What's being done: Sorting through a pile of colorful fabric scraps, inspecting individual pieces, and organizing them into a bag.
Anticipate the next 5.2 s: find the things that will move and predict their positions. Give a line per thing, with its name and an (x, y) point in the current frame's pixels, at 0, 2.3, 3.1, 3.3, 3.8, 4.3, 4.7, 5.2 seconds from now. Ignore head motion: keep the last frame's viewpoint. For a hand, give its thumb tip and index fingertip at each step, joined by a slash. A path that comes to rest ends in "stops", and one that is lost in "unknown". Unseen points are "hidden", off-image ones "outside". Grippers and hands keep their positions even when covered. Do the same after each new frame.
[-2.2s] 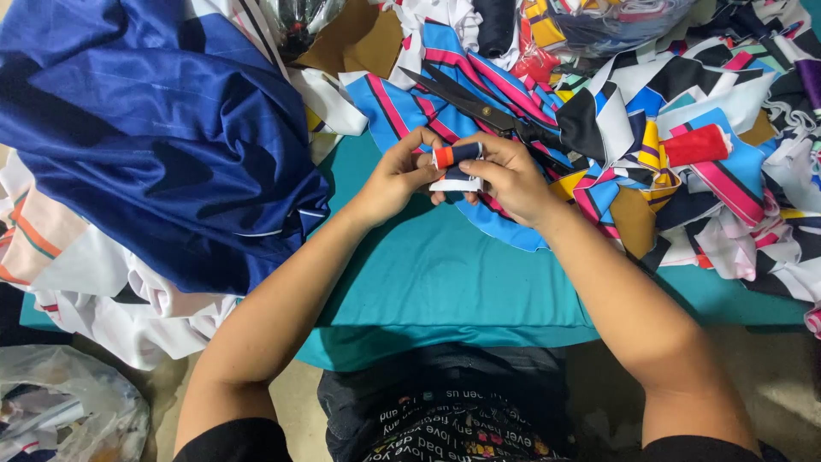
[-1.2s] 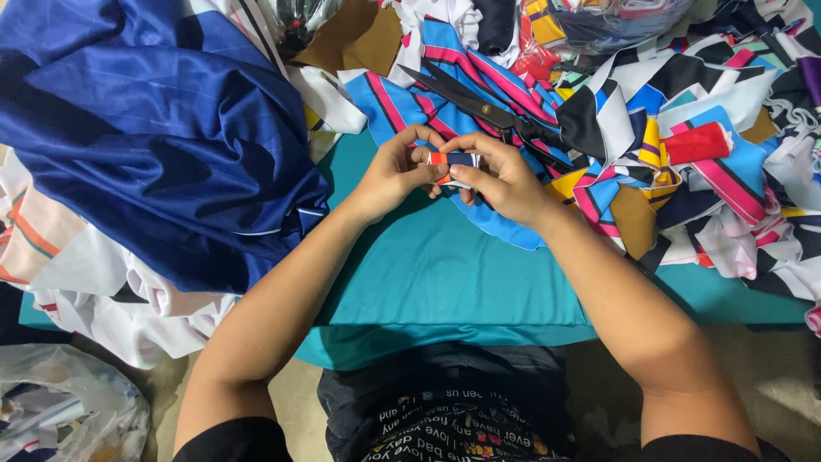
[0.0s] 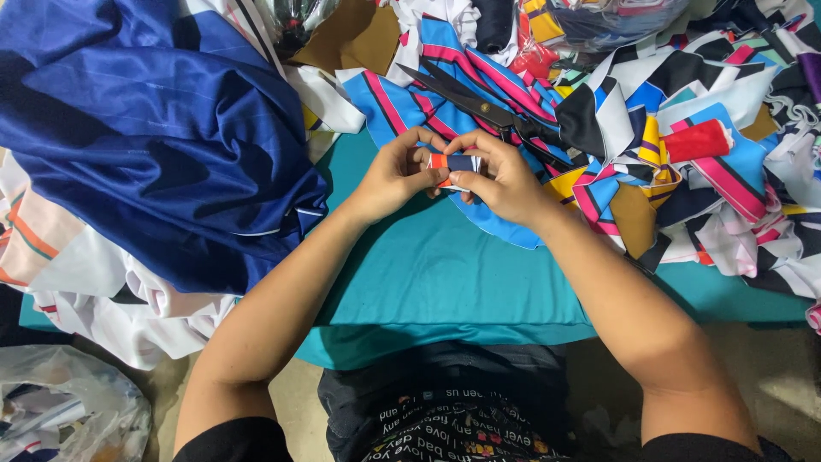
navy, orange and white folded fabric strip: (454, 167) hidden outside stops
teal and white striped fabric strip: (725, 95) (725, 95) (725, 95) (725, 95) (725, 95) (725, 95) (729, 95) (672, 80)
left hand: (449, 173)/(451, 149) (517, 116)/(513, 112) (520, 116)/(512, 116) (573, 98)/(554, 103) (702, 149)/(709, 130) (691, 120)/(699, 119) (702, 115)/(696, 105) (660, 59)/(651, 63)
right hand: (451, 176)/(447, 152) (719, 25)/(729, 16) (704, 250)/(695, 228) (702, 237)/(690, 251) (719, 241)/(747, 223) (714, 240)/(725, 227) stops

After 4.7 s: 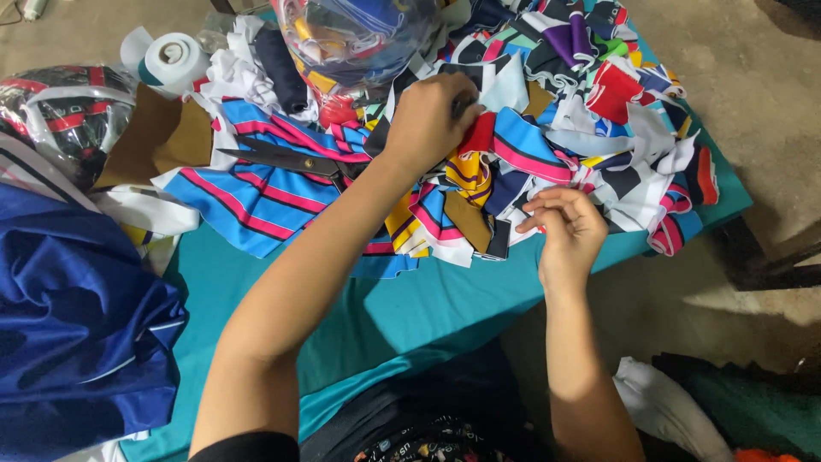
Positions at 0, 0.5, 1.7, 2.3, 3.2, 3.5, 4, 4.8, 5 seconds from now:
teal and white striped fabric strip: (500, 85) (432, 96) (259, 168) (287, 204) (237, 211) (263, 205) (282, 215) (257, 211) (263, 204)
red folded fabric piece: (478, 133) (478, 133) (476, 99) (354, 105) stops
left hand: (481, 111)/(473, 104) (399, 88)/(396, 92) (243, 235)/(238, 227) (244, 238)/(258, 235) (197, 199)/(198, 188) (229, 213)/(218, 188) (242, 228)/(241, 192) (171, 206)/(154, 173) (169, 215)/(129, 173)
right hand: (542, 210)/(537, 202) (538, 210)/(537, 201) (472, 119)/(485, 76) (282, 230)/(271, 223) (282, 281)/(234, 277) (266, 221)/(259, 206) (275, 225)/(259, 206) (274, 243)/(268, 250) (298, 223)/(273, 226)

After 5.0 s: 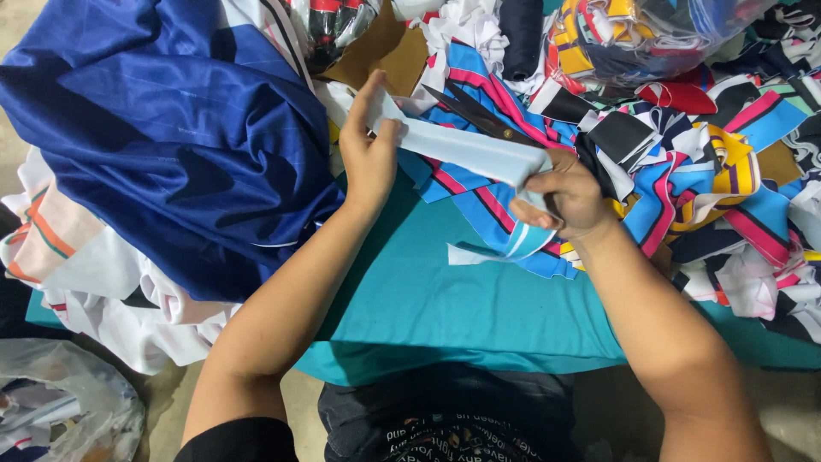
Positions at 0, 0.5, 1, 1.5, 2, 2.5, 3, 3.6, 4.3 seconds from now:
teal and white striped fabric strip: (472, 151) (511, 187) (461, 177) (480, 194) (485, 193) (485, 189) (452, 161) (454, 165) (465, 177)
left hand: (395, 126)/(382, 72) (477, 193)/(491, 134) (404, 118)/(411, 103) (472, 169)/(477, 166) (458, 160)/(463, 157) (471, 184)/(482, 165) (452, 154)/(461, 141) (459, 156)/(468, 145) (449, 146)/(454, 134)
right hand: (527, 184)/(509, 177) (509, 159)/(496, 167) (491, 187)/(490, 191) (489, 188)/(484, 168) (483, 207)/(475, 139) (493, 195)/(493, 180) (482, 184)/(482, 158) (475, 177)/(481, 169) (481, 183)/(480, 138)

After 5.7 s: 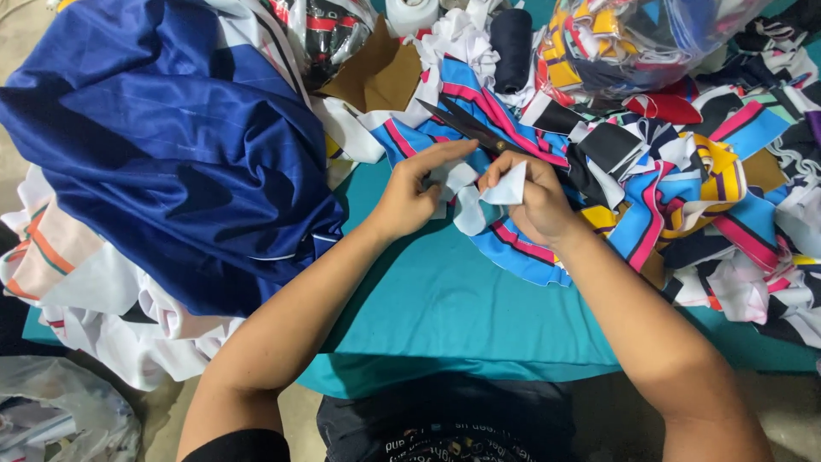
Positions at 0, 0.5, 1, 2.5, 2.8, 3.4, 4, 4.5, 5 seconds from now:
teal and white striped fabric strip: (472, 199) (471, 208) (473, 222) (473, 211) (473, 213) (417, 186) (423, 251) (462, 274) (487, 272)
left hand: (439, 181)/(476, 145) (437, 181)/(457, 166) (442, 154)/(446, 151) (466, 176)/(475, 149) (473, 172)/(485, 151) (360, 127)/(369, 124) (326, 202)/(329, 194) (358, 256)/(359, 252) (384, 268)/(399, 263)
right hand: (492, 185)/(489, 185) (500, 189)/(491, 194) (490, 192)/(473, 191) (480, 166)/(482, 155) (479, 165)/(477, 154) (453, 228)/(445, 186) (503, 289)/(519, 293) (545, 289)/(551, 259) (576, 265)/(585, 247)

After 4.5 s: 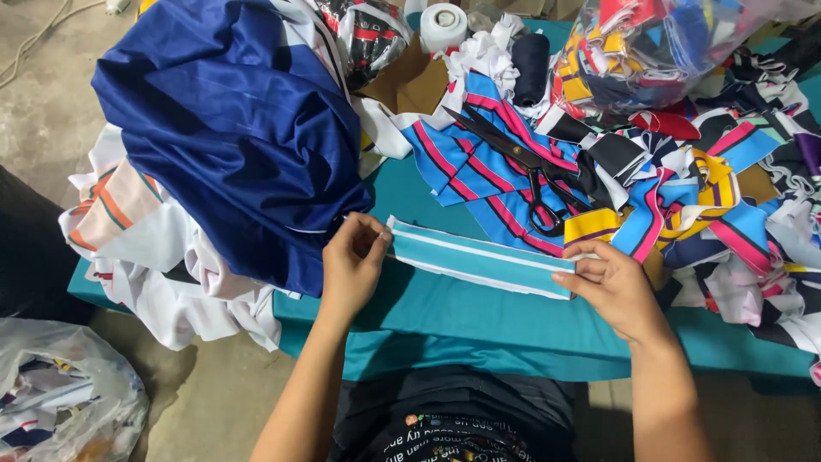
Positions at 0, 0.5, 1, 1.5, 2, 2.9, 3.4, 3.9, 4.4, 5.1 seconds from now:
teal and white striped fabric strip: (478, 261) (501, 260) (486, 265) (445, 263) (427, 262) (416, 264) (434, 264) (468, 256) (472, 260) (481, 259)
left hand: (385, 238)/(387, 233) (409, 248)/(422, 245) (412, 254)/(413, 241) (415, 257)/(414, 238) (414, 257)/(415, 242) (422, 253)/(414, 243) (418, 255)/(414, 241) (436, 243)/(446, 219) (449, 254)/(455, 255) (451, 253)/(460, 252)
right hand: (554, 280)/(560, 253) (583, 260)/(591, 245) (556, 246)/(559, 239) (461, 246)/(459, 231) (436, 260)/(434, 244) (433, 259)/(417, 247) (438, 263)/(429, 235) (480, 245)/(477, 243) (492, 258)/(490, 253) (512, 253)/(505, 250)

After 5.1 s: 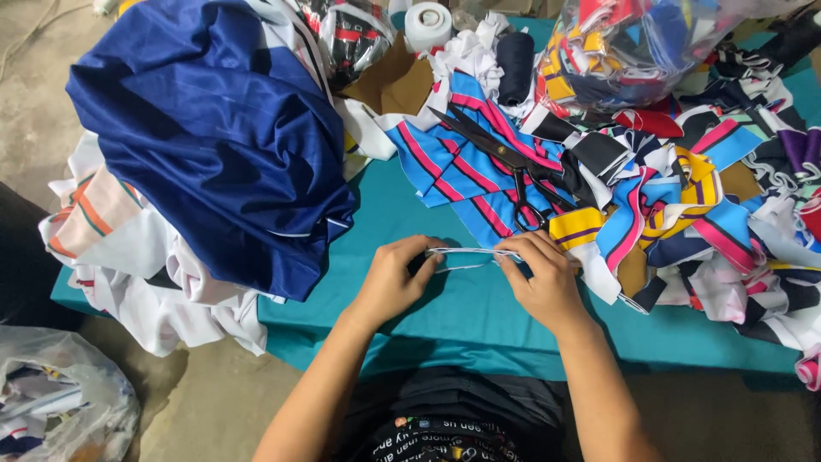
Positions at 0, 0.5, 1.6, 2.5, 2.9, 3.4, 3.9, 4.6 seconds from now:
teal and white striped fabric strip: (468, 259) (462, 251) (461, 260) (477, 253) (504, 256) (504, 253) (475, 257) (478, 260)
left hand: (438, 254)/(447, 252) (422, 243)/(429, 241) (419, 242)/(425, 240) (439, 255)/(443, 254) (469, 267)/(471, 263) (467, 263)/(466, 261) (464, 259)/(463, 258) (479, 269)/(477, 269)
right hand: (500, 252)/(493, 250) (502, 251)/(494, 245) (486, 271)/(496, 275) (514, 245)/(520, 235) (543, 236)/(550, 230) (544, 239)/(549, 237) (481, 254)/(488, 249) (490, 270)/(498, 247)

